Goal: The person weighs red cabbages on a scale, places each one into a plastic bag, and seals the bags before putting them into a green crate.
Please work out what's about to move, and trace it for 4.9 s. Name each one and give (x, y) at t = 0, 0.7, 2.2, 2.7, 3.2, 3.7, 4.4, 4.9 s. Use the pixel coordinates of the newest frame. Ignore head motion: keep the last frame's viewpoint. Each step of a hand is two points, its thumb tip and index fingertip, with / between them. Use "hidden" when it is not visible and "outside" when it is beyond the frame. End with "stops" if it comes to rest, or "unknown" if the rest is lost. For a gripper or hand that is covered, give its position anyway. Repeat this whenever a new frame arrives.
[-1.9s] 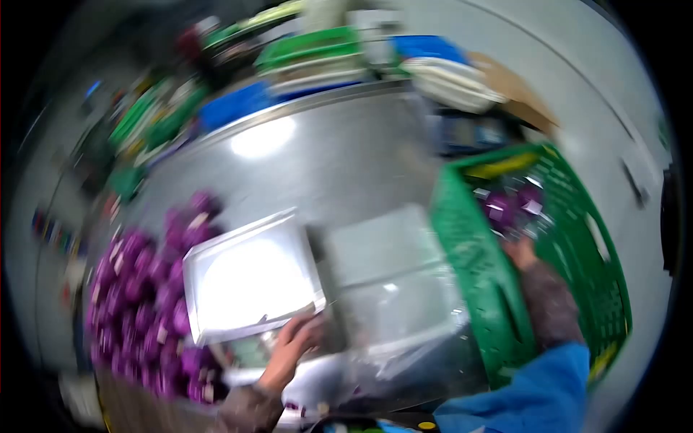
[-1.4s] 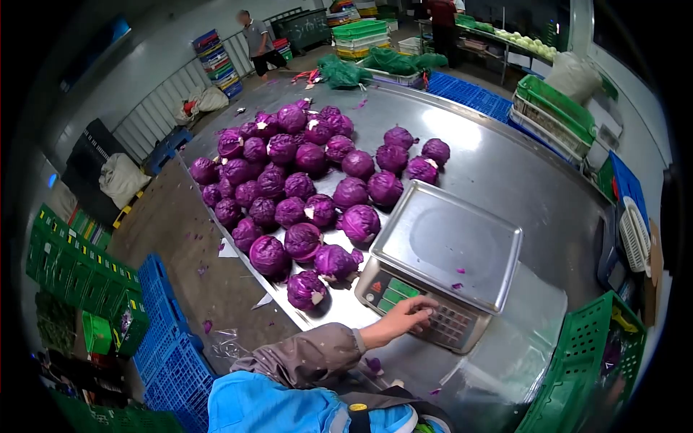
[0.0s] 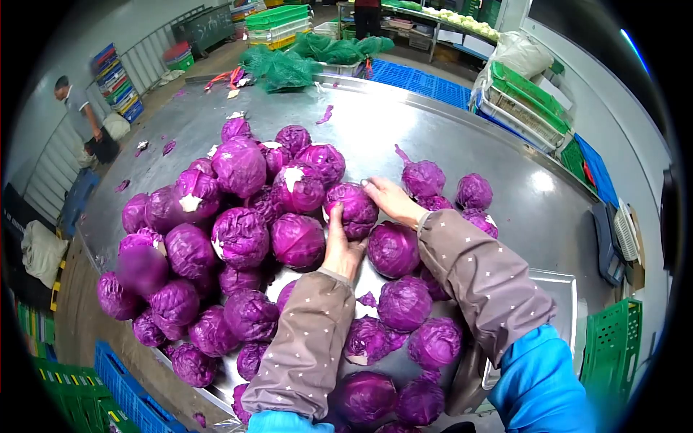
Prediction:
large red cabbage: (351, 210) (548, 332) (539, 334) (531, 323) (456, 233) (462, 229) stops
smooth round red cabbage: (393, 249) (393, 249) (393, 249) (393, 249) (393, 249) (389, 242) (543, 319) (546, 322)
red cabbage with pale stem: (298, 240) (298, 240) (298, 240) (298, 240) (302, 246) (298, 246) (316, 248) (348, 297)
left hand: (337, 204)/(346, 209) (465, 332)/(461, 308) (392, 307)/(385, 289) (318, 261)/(322, 218) (311, 269)/(315, 225) (309, 267)/(316, 225) (332, 264)/(305, 216) (330, 305)/(330, 274)
right hand: (363, 183)/(365, 187) (563, 319)/(558, 303) (569, 345)/(568, 328) (551, 325)/(549, 303) (466, 223)/(474, 208) (377, 272)/(385, 221) (542, 330)/(559, 292) (594, 343)/(595, 326)

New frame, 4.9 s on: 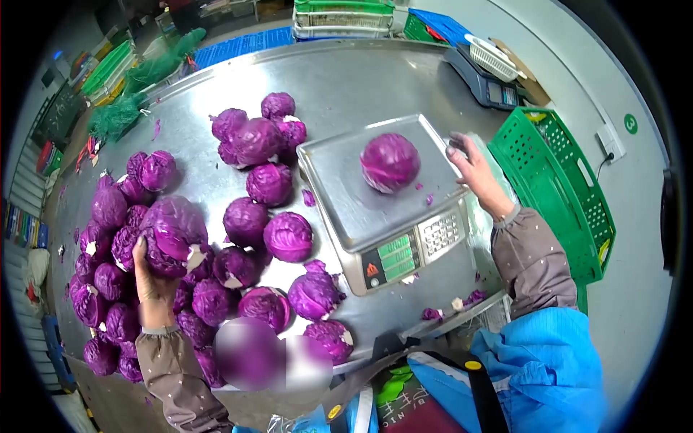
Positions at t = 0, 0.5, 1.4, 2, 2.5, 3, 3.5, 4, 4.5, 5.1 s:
smooth round red cabbage: (390, 162) (390, 162) (489, 207) (539, 273) (529, 260) (518, 246) (514, 256) (499, 255) stops
red cabbage with pale stem: (173, 236) (219, 240) (372, 183) (373, 177) stops
clear plastic bag: hidden hidden hidden (515, 217) (503, 211) (529, 212) (517, 240) (511, 269) (521, 281) (516, 283)
left hand: (136, 239)/(154, 228) (183, 240)/(203, 227) (389, 187)/(366, 139) (505, 238)/(503, 231) (482, 210)/(485, 205) (521, 221)/(515, 219) (511, 275)/(521, 260) (495, 316)/(494, 319) (481, 324)/(485, 332) (478, 294)/(493, 283)
right hand: (447, 149)/(451, 136) (468, 170)/(465, 155) (523, 200)/(498, 191) (562, 267)/(548, 258) unknown

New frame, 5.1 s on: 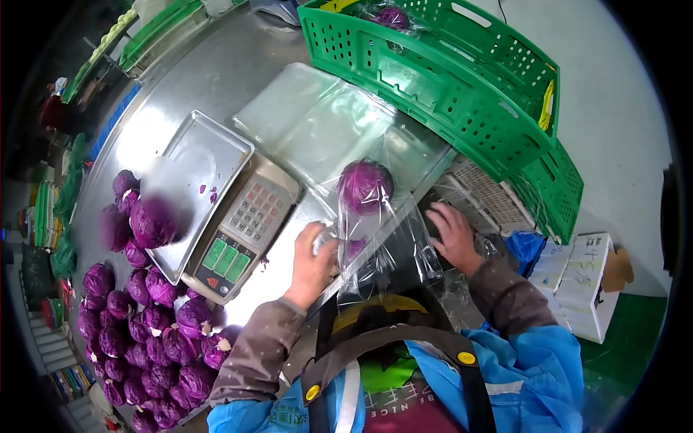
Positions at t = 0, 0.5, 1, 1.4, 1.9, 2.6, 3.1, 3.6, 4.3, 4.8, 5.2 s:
smooth round red cabbage: (366, 186) (348, 247) (275, 266) (254, 280) (254, 280) (286, 280) (306, 278) outside (358, 32) hidden hidden
clear plastic bag: (377, 222) (322, 211) (278, 299) (280, 305) (286, 289) (296, 286) (299, 285) outside (357, 42) hidden hidden
left hand: (330, 258)/(334, 240) (214, 211)/(217, 208) (237, 323)/(239, 325) (251, 340)/(253, 340) (260, 322)/(266, 326) (249, 318)/(230, 305) (275, 271)/(288, 265) (298, 76)/(333, 80) (294, 156)/(306, 163) (175, 255)/(177, 248) (135, 231)/(145, 223)
right hand: (434, 236)/(431, 213) (430, 175)/(432, 168) (364, 278)/(361, 276) (373, 293)/(370, 289) (349, 260)/(356, 268) (316, 249)/(315, 239) (336, 292)/(296, 249) outside (373, 42)/(368, 52) outside (154, 212)/(166, 200)

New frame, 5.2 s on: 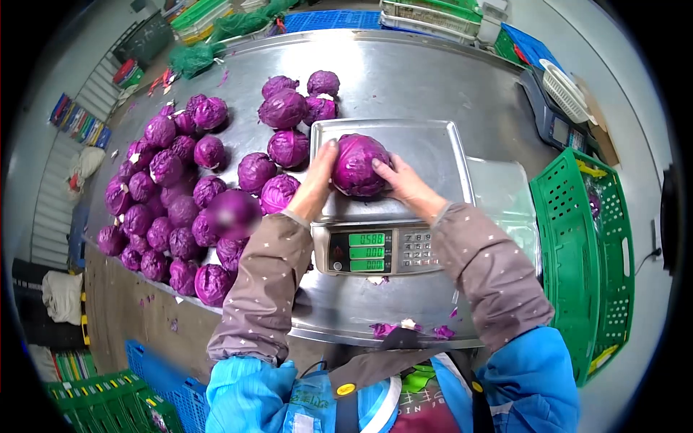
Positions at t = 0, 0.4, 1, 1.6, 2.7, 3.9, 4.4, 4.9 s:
red cabbage with pale stem: (361, 166) (455, 219) (503, 360) (510, 319) (514, 312) (512, 304) stops
clear plastic bag: hidden hidden (510, 256) (521, 257) (510, 297) (500, 317) (491, 321) (492, 328)
left hand: (331, 146)/(337, 146) (419, 189)/(447, 206) (493, 265)/(498, 258) (509, 267)/(508, 264) (477, 336)/(470, 337) (444, 337)/(451, 343) (446, 355)/(446, 362) (472, 325)/(484, 326)
right hand: (374, 161)/(376, 156) (467, 242)/(477, 206) (525, 370)/(513, 353) (537, 331)/(523, 308) (525, 319)/(529, 312) (455, 355)/(467, 347) (454, 397)/(460, 388) (504, 367)/(519, 355)

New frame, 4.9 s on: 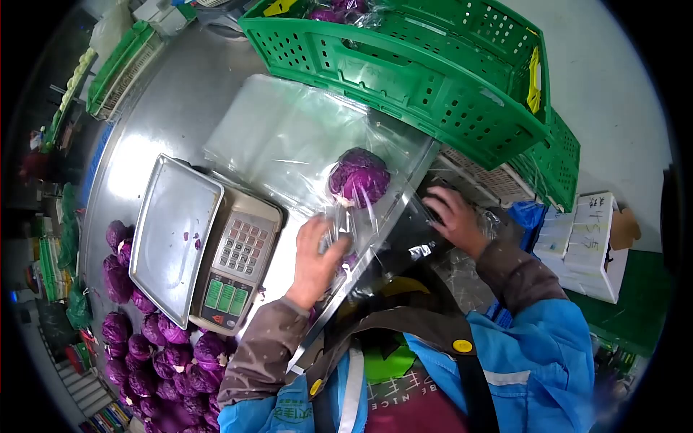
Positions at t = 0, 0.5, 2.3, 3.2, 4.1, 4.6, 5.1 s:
red cabbage with pale stem: (360, 178) (317, 245) (316, 92) (394, 20) hidden hidden hidden
wrinkled red cabbage with white stem: hidden hidden hidden hidden (135, 395) (138, 379) (137, 383)
clear plastic bag: (368, 216) (302, 199) (280, 93) (395, 24) hidden hidden hidden
left hand: (335, 249)/(342, 239) (197, 217)/(207, 218) (203, 153)/(267, 121) (251, 217)/(268, 206) (155, 390)/(157, 383) (132, 374)/(151, 383) (133, 375)/(150, 388)
right hand: (437, 218)/(431, 196) (376, 146)/(379, 153) (304, 24)/(289, 48) (429, 21)/(420, 21) (183, 164)/(193, 164) (179, 282)/(188, 280) (179, 287)/(186, 287)

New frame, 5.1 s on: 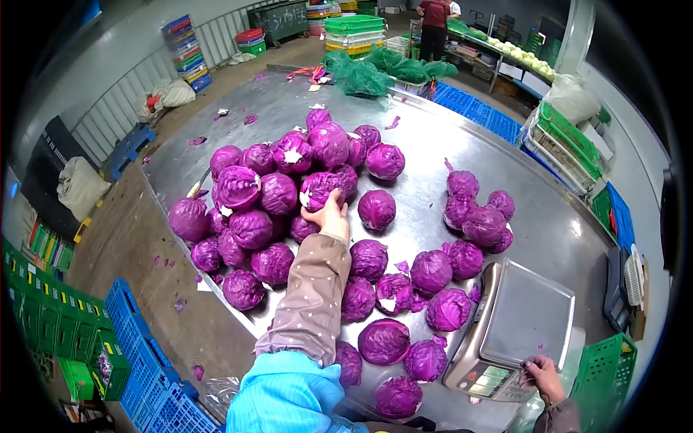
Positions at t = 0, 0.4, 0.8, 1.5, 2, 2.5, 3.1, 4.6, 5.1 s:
wrinkled red cabbage with white stem: (322, 193) (419, 228) (534, 336) (519, 341) (519, 341) (519, 341) (519, 341) (554, 365) outside
veined red cabbage: (384, 161) (384, 161) (384, 161) (384, 161) (384, 161) (388, 161) (400, 164) (534, 323) (563, 355)
left hand: (338, 191)/(303, 204) (423, 257)/(395, 220) (515, 355)/(535, 309) (467, 325)/(467, 306) (444, 301)/(442, 285) (388, 159)/(365, 147) (406, 175)/(393, 144) (535, 331)/(532, 294) (540, 419)/(548, 412)
right hand: (528, 362)/(525, 367) (522, 356)/(520, 355) (538, 360)/(541, 347) (547, 375)/(546, 366) (540, 375)/(546, 363) (548, 377)/(547, 374) (542, 368)/(540, 368) (566, 381)/(570, 361) outside

